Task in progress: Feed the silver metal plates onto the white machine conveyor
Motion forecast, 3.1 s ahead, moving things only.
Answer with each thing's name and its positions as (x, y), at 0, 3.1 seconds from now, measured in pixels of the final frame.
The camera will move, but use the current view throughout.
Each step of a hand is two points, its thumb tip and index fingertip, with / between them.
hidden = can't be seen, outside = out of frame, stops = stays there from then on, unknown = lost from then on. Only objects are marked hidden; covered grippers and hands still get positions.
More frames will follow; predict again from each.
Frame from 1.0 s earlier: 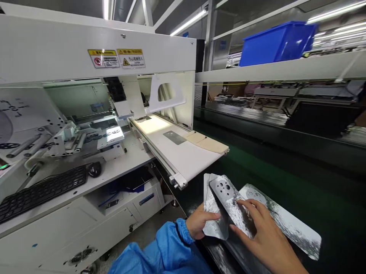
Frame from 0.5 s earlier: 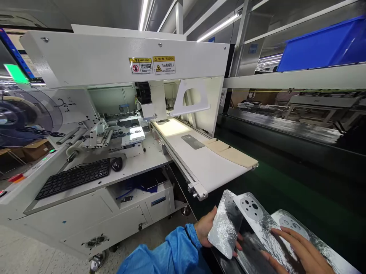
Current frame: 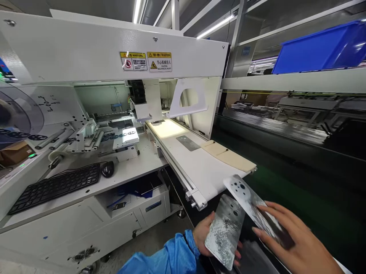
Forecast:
silver metal plate: (254, 207) (222, 168)
silver metal plate: (225, 231) (227, 222)
right hand: (256, 227)/(255, 208) outside

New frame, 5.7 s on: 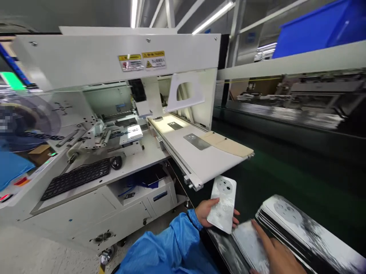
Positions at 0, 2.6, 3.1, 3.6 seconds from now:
silver metal plate: (222, 204) (228, 194) (227, 195) (225, 209)
silver metal plate: (252, 245) (239, 217) (239, 215) hidden
left hand: (218, 197)/(236, 214) (226, 210)/(229, 206) (226, 212)/(229, 207) (219, 195)/(239, 210)

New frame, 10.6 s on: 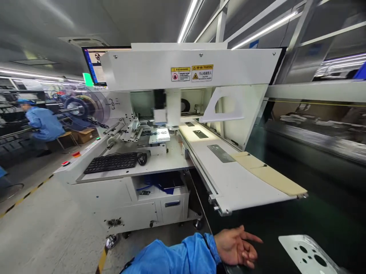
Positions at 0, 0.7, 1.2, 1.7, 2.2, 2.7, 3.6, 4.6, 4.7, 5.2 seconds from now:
silver metal plate: hidden (273, 208) (263, 197) (264, 200) (270, 205) (268, 202) (237, 174) (243, 180) (244, 179) (244, 177)
left hand: (239, 222)/(262, 240) (242, 223)/(265, 245) (244, 225)/(266, 247) stops

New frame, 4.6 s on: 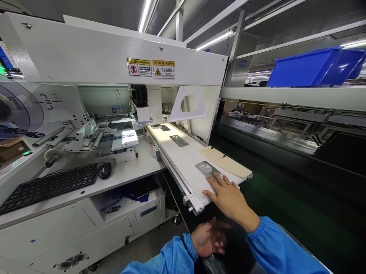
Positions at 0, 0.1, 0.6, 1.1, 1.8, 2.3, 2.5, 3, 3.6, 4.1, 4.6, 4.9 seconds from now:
silver metal plate: (210, 172) (211, 171) (210, 168) (210, 169) (200, 161) stops
silver metal plate: hidden hidden hidden hidden outside outside outside outside (234, 248) (239, 248) (243, 239) (243, 233)
left hand: (215, 213)/(230, 228) (215, 213)/(231, 229) (215, 213)/(232, 229) (214, 213)/(231, 228) (238, 249)/(239, 242) outside outside outside (239, 267)/(241, 249) (240, 271)/(241, 243) (247, 265)/(246, 245) (247, 260)/(246, 243)
right hand: (203, 190)/(207, 177) (203, 188)/(207, 176) (201, 184)/(206, 173) (212, 184)/(216, 173) outside outside outside outside (260, 245)/(244, 246) (262, 242)/(250, 240) (270, 236)/(256, 234) (275, 235)/(264, 232)

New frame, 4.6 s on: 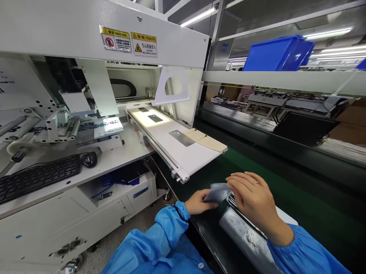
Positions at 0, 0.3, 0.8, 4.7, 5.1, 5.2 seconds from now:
silver metal plate: (219, 193) (219, 190) (230, 190) (233, 227) (246, 194) (229, 196)
left hand: (221, 209)/(221, 198) (221, 206)/(221, 197) (225, 209)/(223, 201) (222, 221)/(232, 219) (230, 226)/(232, 208) (232, 211)/(243, 203)
right hand: (236, 185)/(228, 185) (240, 183)/(232, 183) (249, 171)/(244, 172) (254, 229)/(233, 223) (260, 209)/(255, 205) (250, 206)/(244, 204)

